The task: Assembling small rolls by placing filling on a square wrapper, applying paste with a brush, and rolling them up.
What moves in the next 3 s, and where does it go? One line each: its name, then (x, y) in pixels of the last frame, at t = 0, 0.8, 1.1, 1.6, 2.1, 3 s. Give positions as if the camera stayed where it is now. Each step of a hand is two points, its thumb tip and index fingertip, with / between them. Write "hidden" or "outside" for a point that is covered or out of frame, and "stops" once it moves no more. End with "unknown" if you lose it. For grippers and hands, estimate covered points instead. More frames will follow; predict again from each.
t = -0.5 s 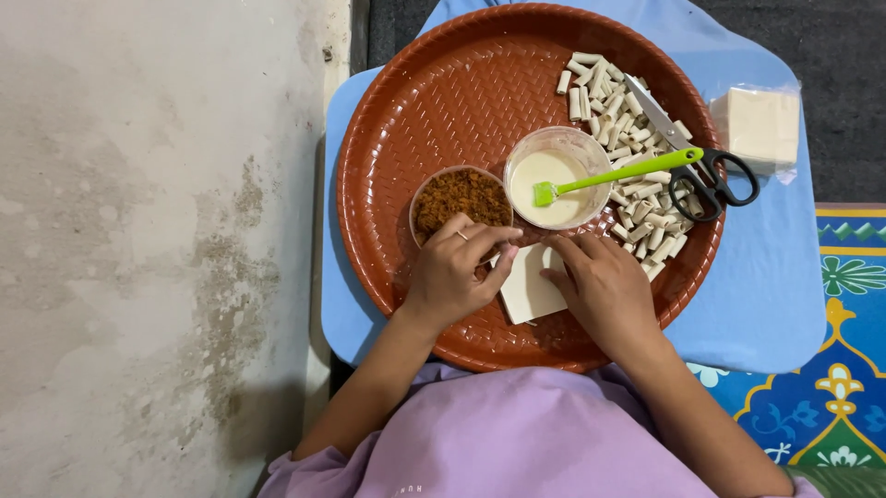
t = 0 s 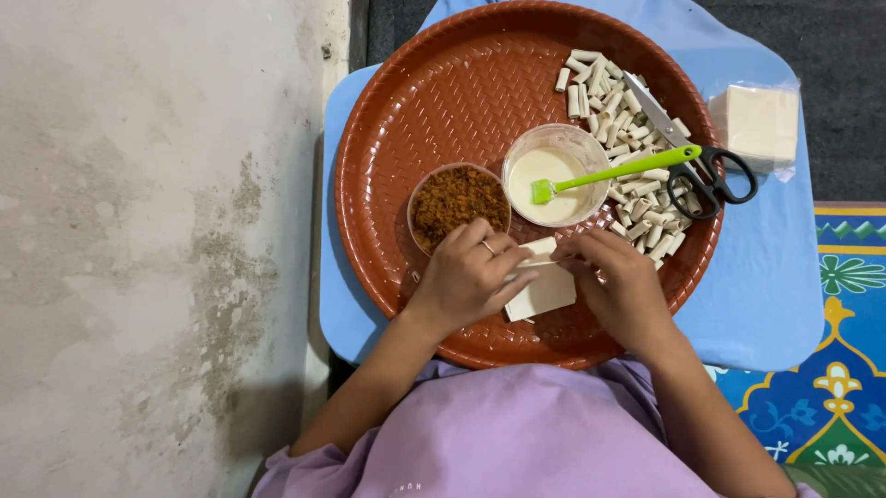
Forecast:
square white wrapper sheet: (537, 263) (548, 268) (554, 270) (551, 279) (548, 267) (548, 263)
black-handled scissors: (692, 156) (692, 156) (692, 156) (692, 156) (677, 150) (861, 257)
left hand: (532, 267)/(527, 254) (529, 273)/(542, 262) (529, 273)/(547, 263) (540, 273)/(550, 271) (533, 277)/(527, 245) (534, 256)/(525, 221)
right hand: (564, 258)/(557, 260) (570, 258)/(570, 253) (583, 257)/(585, 270) (587, 254)/(572, 275) (703, 191)/(703, 158) (819, 250)/(856, 211)

